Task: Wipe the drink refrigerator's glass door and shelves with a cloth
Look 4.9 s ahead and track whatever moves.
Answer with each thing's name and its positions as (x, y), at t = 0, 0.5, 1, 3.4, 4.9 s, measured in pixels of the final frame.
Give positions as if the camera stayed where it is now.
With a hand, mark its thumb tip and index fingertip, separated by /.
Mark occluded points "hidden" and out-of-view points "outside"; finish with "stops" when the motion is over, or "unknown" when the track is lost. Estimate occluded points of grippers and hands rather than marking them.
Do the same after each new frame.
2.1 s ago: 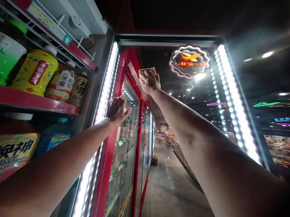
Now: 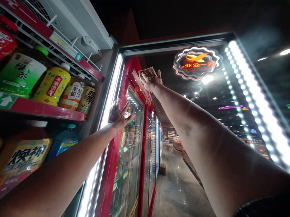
beige cleaning cloth: (148, 75) (157, 76) (178, 75) (202, 75) hidden
left hand: (134, 114)/(128, 102) (134, 114)/(128, 102) (133, 114)/(127, 102) (140, 113)/(128, 99) (140, 113)/(123, 100)
right hand: (141, 81)/(140, 73) (153, 80)/(151, 75) (170, 80)/(167, 75) (193, 79)/(187, 75) unknown

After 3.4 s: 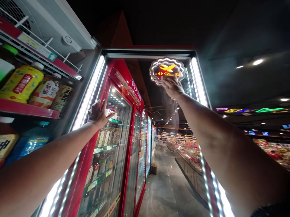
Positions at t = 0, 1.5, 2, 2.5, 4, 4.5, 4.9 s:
beige cleaning cloth: (169, 81) hidden hidden hidden (108, 81) (164, 72) (158, 81)
left hand: (114, 112)/(104, 99) (114, 113)/(100, 100) (114, 113)/(101, 99) (114, 113)/(102, 98) (115, 119)/(105, 103) stops

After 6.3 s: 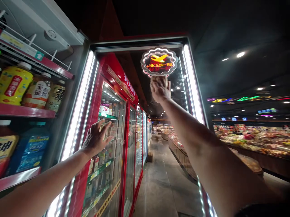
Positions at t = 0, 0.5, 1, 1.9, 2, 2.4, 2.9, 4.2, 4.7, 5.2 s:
beige cleaning cloth: (159, 82) (157, 121) (164, 107) (112, 132) (113, 124) (91, 112) (132, 104) (193, 151) outside outside
left hand: (111, 134)/(110, 122) (120, 168)/(118, 151) (127, 174)/(123, 157) (120, 189)/(121, 163) (120, 190)/(121, 163) (123, 193)/(122, 164) (126, 184)/(120, 163) (166, 215)/(157, 189) outside/(156, 201) outside/(146, 207)
right hand: (151, 87)/(151, 79) (154, 130)/(150, 118) (161, 118)/(156, 109) (115, 139)/(106, 136) (115, 134)/(105, 131) (87, 122)/(85, 114) (126, 115)/(123, 107) (192, 172)/(183, 158) outside outside

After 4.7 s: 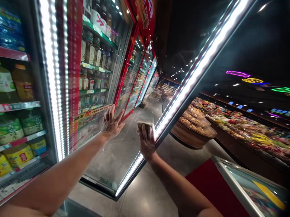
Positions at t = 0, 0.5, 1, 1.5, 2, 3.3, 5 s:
beige cleaning cloth: (145, 128) (133, 142) (143, 108) (131, 107) (108, 137) (81, 90) (83, 124)
left hand: (123, 121)/(123, 110) (116, 121)/(116, 110) (109, 116)/(109, 105) (102, 124)/(104, 115) (95, 128)/(97, 119) (86, 122)/(85, 114) (90, 137)/(77, 124)
right hand: (142, 136)/(139, 126) (133, 148)/(125, 140) (134, 121)/(133, 111) (128, 117)/(123, 109) (108, 142)/(102, 139) (80, 102)/(73, 94) (80, 130)/(76, 128)

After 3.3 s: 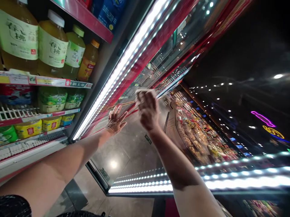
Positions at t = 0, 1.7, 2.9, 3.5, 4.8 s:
beige cleaning cloth: (146, 97) (127, 127) (181, 171) (155, 173) (133, 173)
left hand: (125, 122)/(127, 113) (122, 137)/(114, 119) (119, 131)/(120, 113) (114, 136)/(110, 113) unknown
right hand: (139, 108)/(136, 98) (125, 133)/(119, 128) (165, 164)/(175, 161) (146, 168)/(156, 171) (126, 171)/(133, 171)

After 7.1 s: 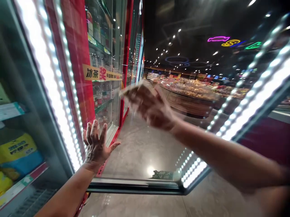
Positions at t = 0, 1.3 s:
beige cleaning cloth: (138, 95) (91, 125)
left hand: (119, 141)/(106, 125) (116, 156)/(94, 148)
right hand: (137, 110)/(126, 100) (98, 133)/(84, 129)

